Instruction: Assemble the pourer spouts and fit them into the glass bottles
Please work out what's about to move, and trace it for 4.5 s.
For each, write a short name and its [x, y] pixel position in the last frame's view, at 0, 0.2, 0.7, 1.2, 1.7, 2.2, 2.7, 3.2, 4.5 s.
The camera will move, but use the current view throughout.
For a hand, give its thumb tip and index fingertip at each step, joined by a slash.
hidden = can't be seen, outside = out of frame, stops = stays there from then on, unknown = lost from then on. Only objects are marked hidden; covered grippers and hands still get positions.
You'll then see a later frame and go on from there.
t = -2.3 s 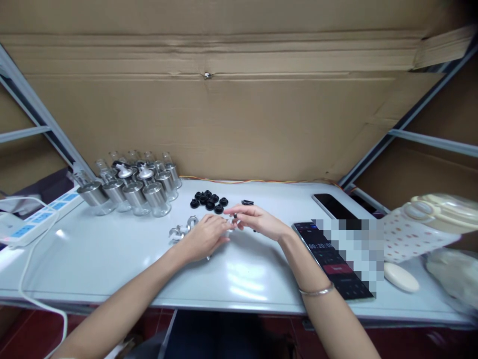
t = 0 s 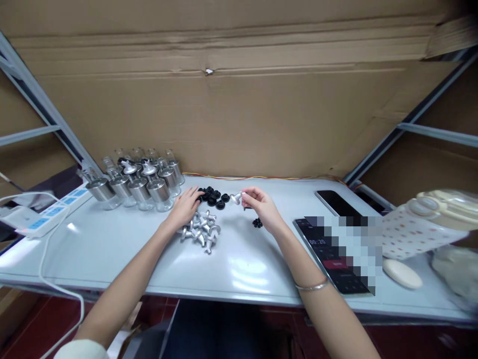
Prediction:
silver pourer spout body: [236, 197] [236, 198] [233, 200] [233, 202] [232, 206] [233, 210] [235, 217] [237, 225] [232, 206]
black ribbed stopper: hidden hidden [217, 199] [220, 206] [223, 205] [227, 210] [229, 217] [233, 225] [230, 210]
left hand: [198, 200]/[204, 195] [204, 199]/[210, 194] [217, 204]/[215, 195] [224, 211]/[217, 204] [222, 211]/[224, 202] [224, 215]/[225, 207] [227, 221]/[229, 215] [232, 229]/[232, 226] [225, 219]/[227, 211]
right hand: [241, 194]/[241, 194] [242, 193]/[242, 193] [240, 199]/[242, 197] [236, 201]/[240, 200] [232, 207]/[237, 206] [233, 209]/[235, 211] [233, 215]/[239, 224] [234, 223]/[242, 234] [229, 214]/[228, 207]

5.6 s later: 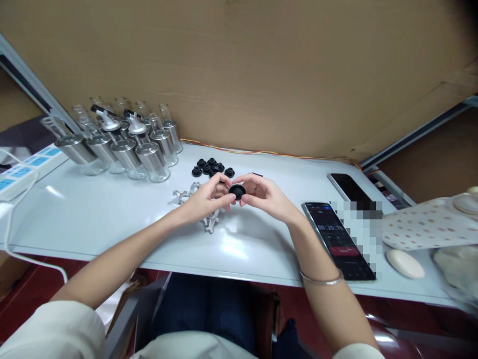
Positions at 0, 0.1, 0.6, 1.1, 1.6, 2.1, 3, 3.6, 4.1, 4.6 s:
silver pourer spout body: [238, 186] [237, 186] [235, 190] [232, 195] [232, 194] [232, 194] [232, 195] [235, 185] [237, 184] [232, 185]
black ribbed stopper: [237, 191] [237, 192] [235, 195] [232, 200] [232, 199] [232, 199] [232, 201] [238, 195] [238, 195] [230, 195]
left hand: [237, 197]/[229, 190] [238, 199]/[229, 190] [237, 202]/[228, 193] [230, 208]/[224, 198] [230, 206]/[225, 198] [232, 205]/[226, 198] [227, 208]/[224, 200] [232, 196]/[235, 191] [231, 191]/[230, 168] [236, 203]/[237, 171]
right hand: [238, 199]/[234, 187] [238, 199]/[235, 188] [237, 204]/[238, 193] [237, 208]/[235, 200] [236, 206]/[235, 199] [237, 207]/[235, 199] [236, 208]/[238, 200] [233, 203]/[242, 188] [233, 204]/[249, 192] [234, 196]/[241, 193]

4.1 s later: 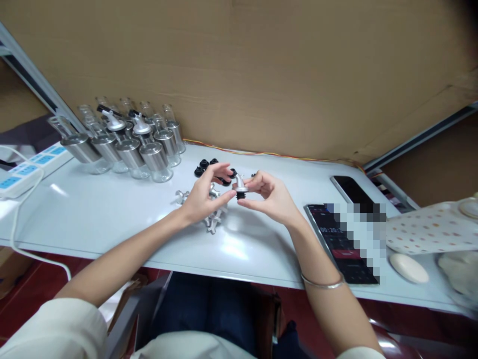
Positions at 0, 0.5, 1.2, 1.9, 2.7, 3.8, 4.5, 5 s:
black ribbed stopper: [241, 195] [233, 196] [231, 193] [235, 202] [236, 201] stops
black spout lever cap: hidden hidden hidden [249, 198] [246, 178] stops
left hand: [234, 192]/[234, 169] [239, 204]/[241, 171] [235, 199]/[239, 189] [236, 208]/[244, 179] [240, 210]/[244, 175] [239, 206]/[242, 173] [240, 206]/[242, 174] [240, 206]/[238, 167]
right hand: [237, 204]/[252, 193] [237, 197]/[245, 194] [267, 189]/[260, 189] [255, 196]/[250, 199] [249, 183]/[254, 182] [247, 184]/[246, 175] stops

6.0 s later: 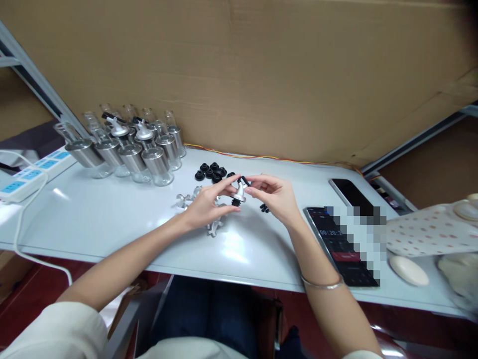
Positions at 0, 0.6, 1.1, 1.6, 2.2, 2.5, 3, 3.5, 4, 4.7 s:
right hand: [245, 190]/[244, 181] [244, 192]/[241, 178] [241, 202]/[241, 181] [247, 190]/[243, 181] [246, 188]/[245, 181] [249, 183]/[248, 177] [248, 185]/[247, 178] [246, 189]/[245, 181] [244, 195]/[243, 181] [241, 198]/[243, 185]

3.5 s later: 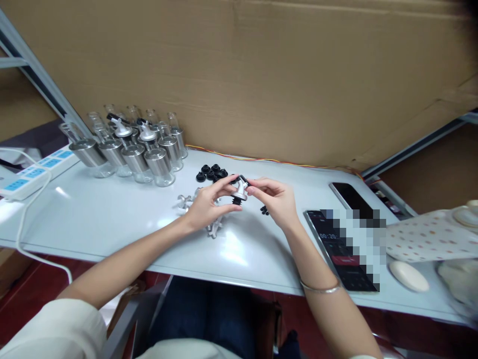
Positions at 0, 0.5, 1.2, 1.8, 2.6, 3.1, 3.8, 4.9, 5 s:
silver pourer spout body: [240, 190] [239, 188] [238, 189] [244, 180] [264, 169] [266, 168] [261, 172] stops
black ribbed stopper: [237, 200] [236, 198] [235, 199] [246, 190] [262, 180] [265, 178] [261, 180] stops
black spout lever cap: [243, 178] [240, 177] [240, 180] [240, 170] [260, 158] [262, 158] [256, 161] [253, 165] [254, 165]
steel-sleeved glass bottle: [90, 154] [90, 154] [90, 154] [90, 154] [90, 154] [90, 154] [90, 154] [139, 185] [150, 183]
steel-sleeved glass bottle with spout: [137, 160] [137, 160] [137, 160] [137, 160] [137, 160] [137, 160] [127, 158] [91, 146] [91, 146]
left hand: [240, 210]/[239, 175] [239, 208]/[238, 174] [239, 207]/[237, 175] [215, 179]/[215, 156] [103, 143]/[83, 136] [168, 148]/[160, 138] [157, 146]/[151, 139] [133, 169]/[126, 164] [148, 167]/[141, 162]
right hand: [246, 191]/[246, 184] [245, 197]/[244, 183] [242, 199]/[244, 187] [248, 187]/[251, 176] [267, 173]/[262, 167] [269, 172]/[263, 168] [266, 174]/[259, 170] stops

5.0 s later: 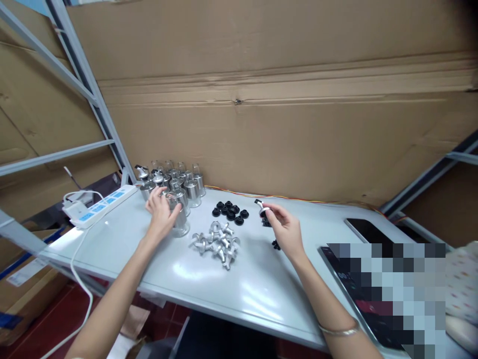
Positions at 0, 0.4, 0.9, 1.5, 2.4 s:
black spout lever cap: [258, 201] [256, 203] [257, 203] [255, 204] [265, 194]
steel-sleeved glass bottle: [178, 215] [181, 205] [181, 203] [181, 204] [176, 192]
steel-sleeved glass bottle with spout: [147, 189] [147, 189] [147, 189] [138, 194] [141, 191]
steel-sleeved glass bottle with spout: [163, 188] [163, 188] [163, 188] [151, 194] [155, 193]
left hand: [178, 203]/[174, 199] [192, 194]/[188, 193] [182, 191]/[178, 189] [158, 191]/[141, 186] [190, 196]/[176, 186]

